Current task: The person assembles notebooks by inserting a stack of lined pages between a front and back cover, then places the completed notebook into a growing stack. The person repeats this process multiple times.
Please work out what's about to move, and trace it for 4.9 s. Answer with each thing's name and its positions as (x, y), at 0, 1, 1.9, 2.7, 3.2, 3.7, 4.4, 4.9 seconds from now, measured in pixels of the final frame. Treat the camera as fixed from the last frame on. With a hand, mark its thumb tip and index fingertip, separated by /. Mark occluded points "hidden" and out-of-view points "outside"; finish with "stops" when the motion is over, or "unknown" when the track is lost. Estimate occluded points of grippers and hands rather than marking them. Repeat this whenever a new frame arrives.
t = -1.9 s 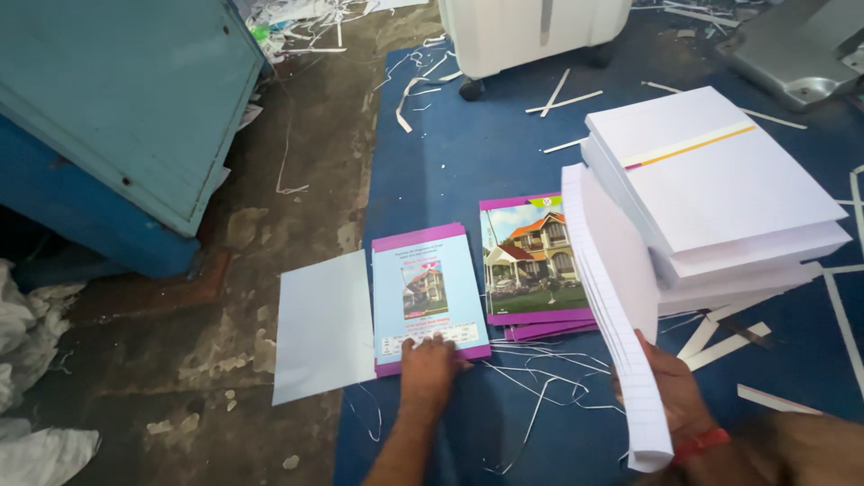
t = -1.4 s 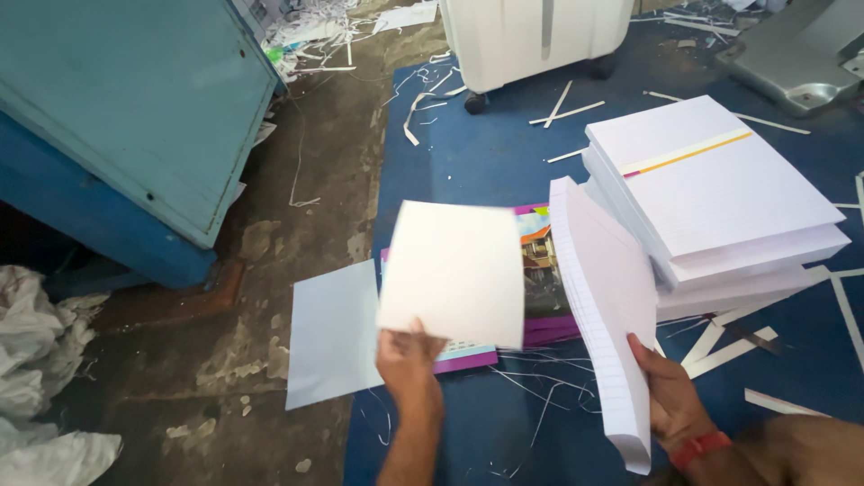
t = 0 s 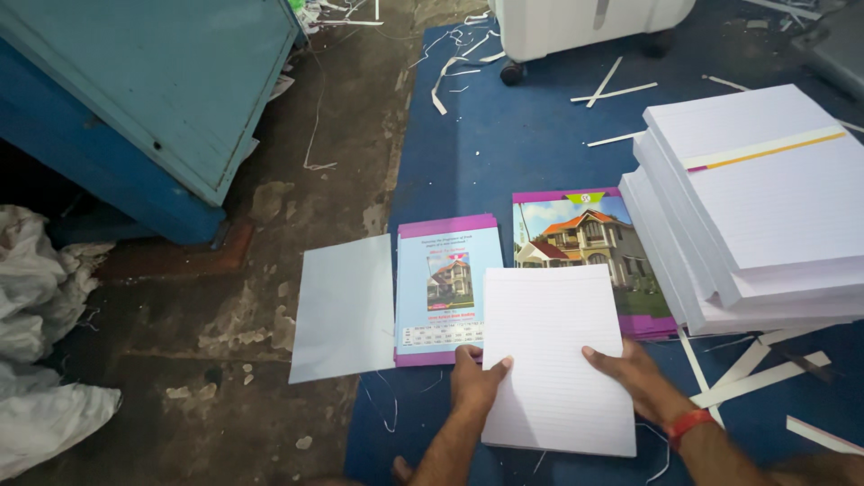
stack of lined pages: (556, 358) (535, 361) (528, 350) (495, 333) (499, 343) (483, 375) (481, 377) (474, 461)
front cover with house picture: (583, 243) (583, 243) (583, 243) (583, 243) (583, 243) (583, 243) (587, 251) (492, 364)
left hand: (509, 361)/(481, 355) (500, 374)/(478, 343) (491, 383)/(473, 368) (469, 366)/(449, 351) (472, 372)/(453, 358) (458, 372)/(438, 371) (459, 379)/(436, 377) (431, 352)/(448, 361)
right hand: (584, 352)/(586, 347) (581, 363)/(594, 331) (566, 366)/(581, 339) (535, 365)/(538, 348) (530, 367)/(532, 355) (520, 373)/(526, 367) (555, 310)/(549, 302) (535, 457)/(510, 424)

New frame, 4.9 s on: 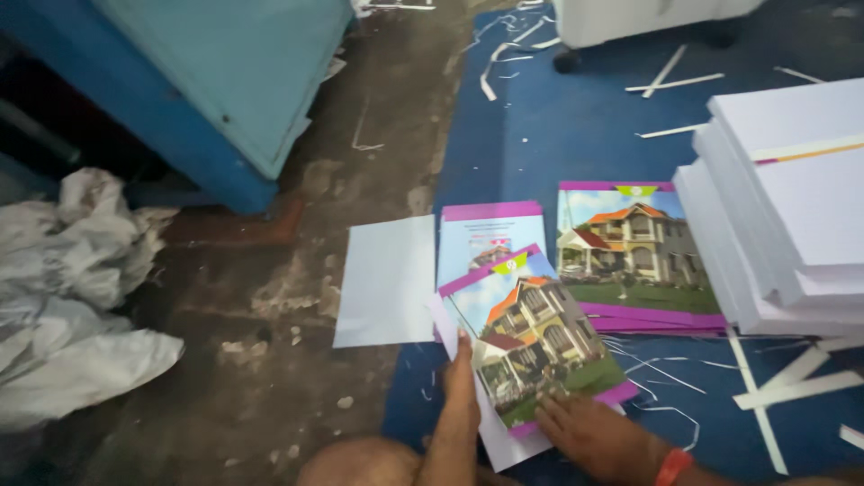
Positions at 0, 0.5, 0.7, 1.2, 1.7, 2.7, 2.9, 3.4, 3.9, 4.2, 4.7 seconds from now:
stack of lined pages: (502, 439) (514, 365) (511, 364) (520, 365) (576, 291) (559, 362) (560, 363) (567, 363) (559, 361) stops
front cover with house picture: (535, 340) (510, 363) (508, 362) (520, 363) (574, 327) (564, 355) (564, 357) (566, 355) stops
clear plastic sheet: (387, 281) (387, 281) (387, 281) (387, 281) (387, 281) (387, 281) (387, 281) (388, 280) (391, 257) (437, 255) (549, 346)
left hand: (467, 332)/(482, 342) (484, 332)/(472, 341) (487, 330)/(476, 343) (485, 334)/(468, 342) (522, 336)/(503, 316) (522, 352)/(506, 358) (472, 324)/(457, 333) (417, 318)/(357, 316) (389, 303)/(373, 309) (429, 297)/(413, 319) (526, 380)/(497, 398)
right hand: (564, 441)/(541, 407) (559, 355)/(565, 332) (552, 352)/(567, 328) (560, 342)/(568, 326) (601, 345)/(607, 326) (592, 366)/(586, 352) (593, 365)/(587, 355) (601, 371)/(602, 360) (589, 365)/(590, 354) (585, 363)/(589, 355) (595, 347)/(585, 348)

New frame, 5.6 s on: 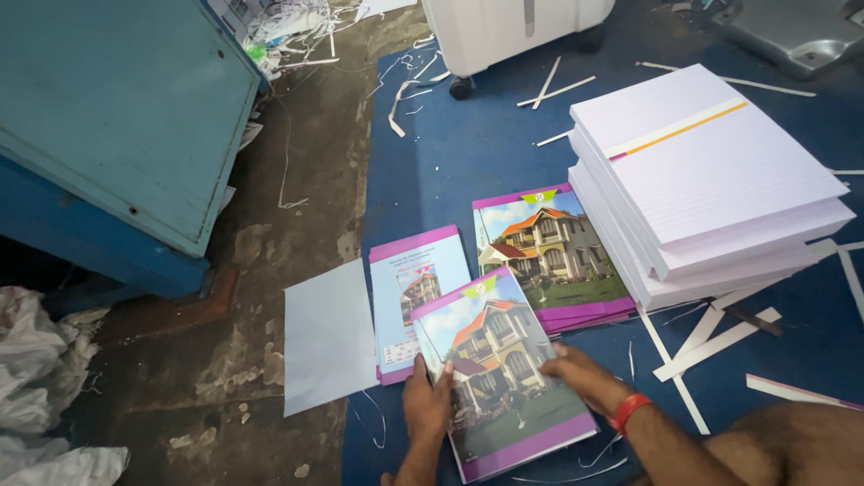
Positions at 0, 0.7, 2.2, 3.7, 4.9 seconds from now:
stack of lined pages: (502, 374) (498, 376) (542, 346) hidden hidden
front cover with house picture: (502, 371) (498, 373) (543, 347) outside outside
clear plastic sheet: (499, 369) (498, 370) (543, 343) outside outside
left hand: (450, 363)/(420, 351) (460, 368)/(447, 359) (499, 357)/(496, 345) unknown
right hand: (538, 364)/(531, 354) (528, 362)/(533, 343) (601, 368)/(610, 311) outside outside

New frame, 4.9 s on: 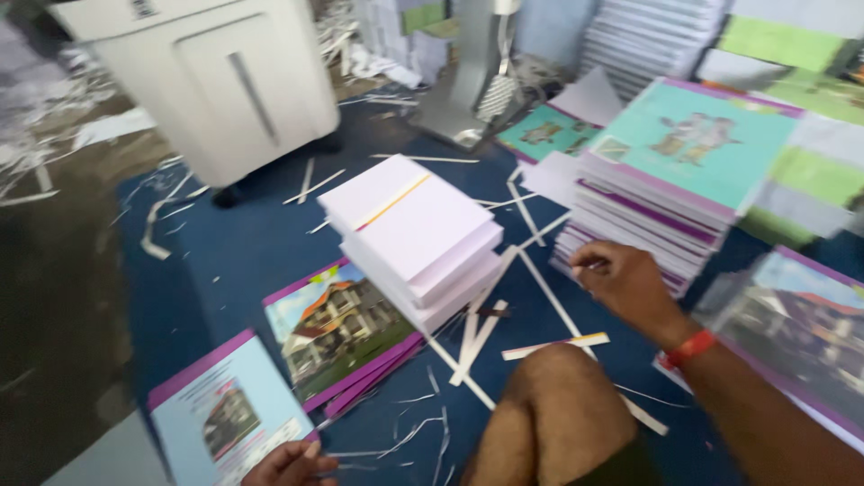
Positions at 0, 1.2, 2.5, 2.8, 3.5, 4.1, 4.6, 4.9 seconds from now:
stack of lined pages: (405, 216) (413, 214) (410, 210) (367, 219) (346, 433) (348, 409) (342, 415) (343, 402)
white and yellow paper strip: (393, 201) (393, 201) (381, 198) (318, 231) (134, 462) stops
left hand: (320, 439)/(321, 443) (323, 460)/(326, 465) (334, 456)/(335, 459) (335, 440)/(338, 444) (316, 413)/(306, 399) (308, 459)/(296, 421) (312, 450)/(289, 430) (314, 452)/(297, 434)
right hand: (577, 272)/(574, 262) (473, 201)/(489, 201) (467, 199)/(464, 198) (426, 195)/(422, 176) (417, 478)/(382, 463) (390, 354)/(388, 336) (386, 386)/(388, 360) (390, 386)/(394, 366)

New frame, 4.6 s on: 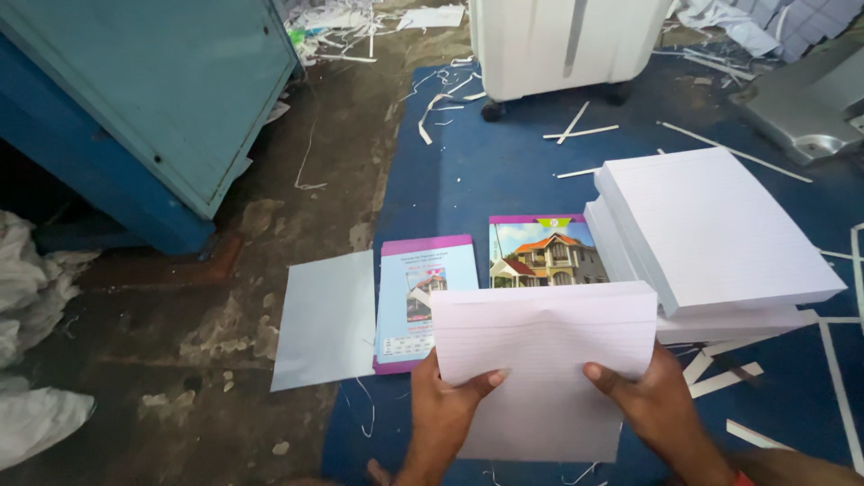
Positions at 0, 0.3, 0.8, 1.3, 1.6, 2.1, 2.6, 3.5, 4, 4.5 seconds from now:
stack of lined pages: (544, 364) (550, 354) (541, 382) (548, 382) (537, 356) (561, 351) (620, 318) (607, 324) (607, 320) (558, 386)
white and yellow paper strip: (421, 297) (421, 297) (421, 297) (421, 297) (421, 297) (421, 297) (460, 333) hidden hidden hidden
light blue back cover: (421, 300) (421, 300) (421, 300) (421, 300) (421, 300) (421, 300) (421, 300) (433, 299) (524, 393) (507, 464)
left hand: (502, 373)/(487, 343) (501, 376)/(491, 350) (498, 378)/(489, 361) (509, 399)/(497, 382) (509, 380)/(497, 363) (485, 292)/(497, 311) (473, 370)/(474, 357) (461, 327)/(459, 328) (451, 399)/(433, 385) (469, 347)/(473, 368)
right hand: (588, 365)/(595, 341) (588, 367)/(595, 349) (574, 389)/(601, 363) (566, 411)/(576, 386) (560, 387)/(563, 368) (596, 365)/(586, 349) (634, 379)/(607, 375) (630, 359)/(599, 357) (630, 358)/(600, 349) (596, 388)/(587, 380)

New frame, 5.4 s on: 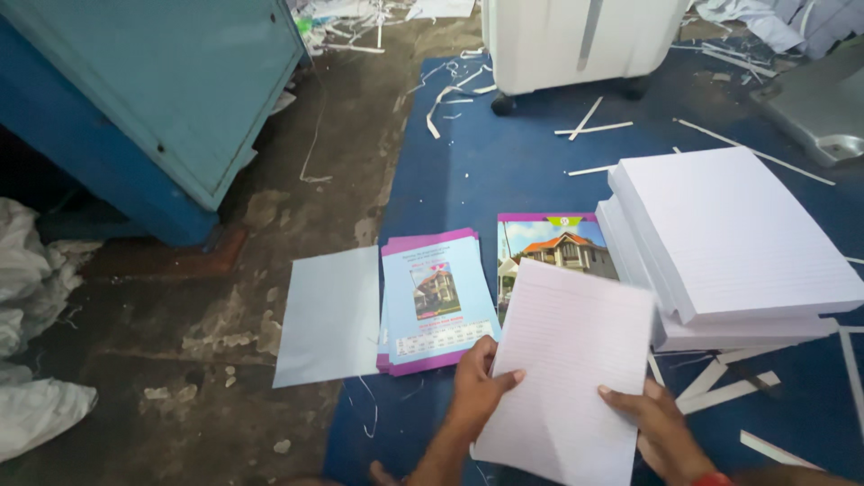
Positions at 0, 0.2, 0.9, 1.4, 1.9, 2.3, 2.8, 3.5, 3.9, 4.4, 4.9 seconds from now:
stack of lined pages: (567, 367) (589, 347) (569, 386) (556, 370) (534, 348) (482, 375) (470, 393) (471, 391) (451, 475) (459, 391) (459, 395)
front cover with house picture: (556, 247) (556, 247) (556, 247) (556, 247) (556, 247) (556, 247) (541, 262) (516, 271) (433, 359) (404, 373) (399, 385)
left hand: (522, 377)/(510, 359) (518, 382)/(508, 357) (493, 374)/(496, 364) (497, 386)/(479, 374) (490, 372)/(474, 355) (447, 360)/(436, 348) (433, 375)/(424, 377) (430, 371)/(425, 373) (425, 354)/(425, 363) stops
right hand: (604, 388)/(606, 373) (605, 379)/(619, 363) (595, 388)/(599, 364) (573, 392)/(581, 374) (563, 374)/(567, 359) (505, 357)/(509, 346) (526, 339)/(529, 327) (534, 332)/(524, 323) (480, 483)/(463, 459) (490, 391)/(506, 345) (486, 403)/(497, 353)

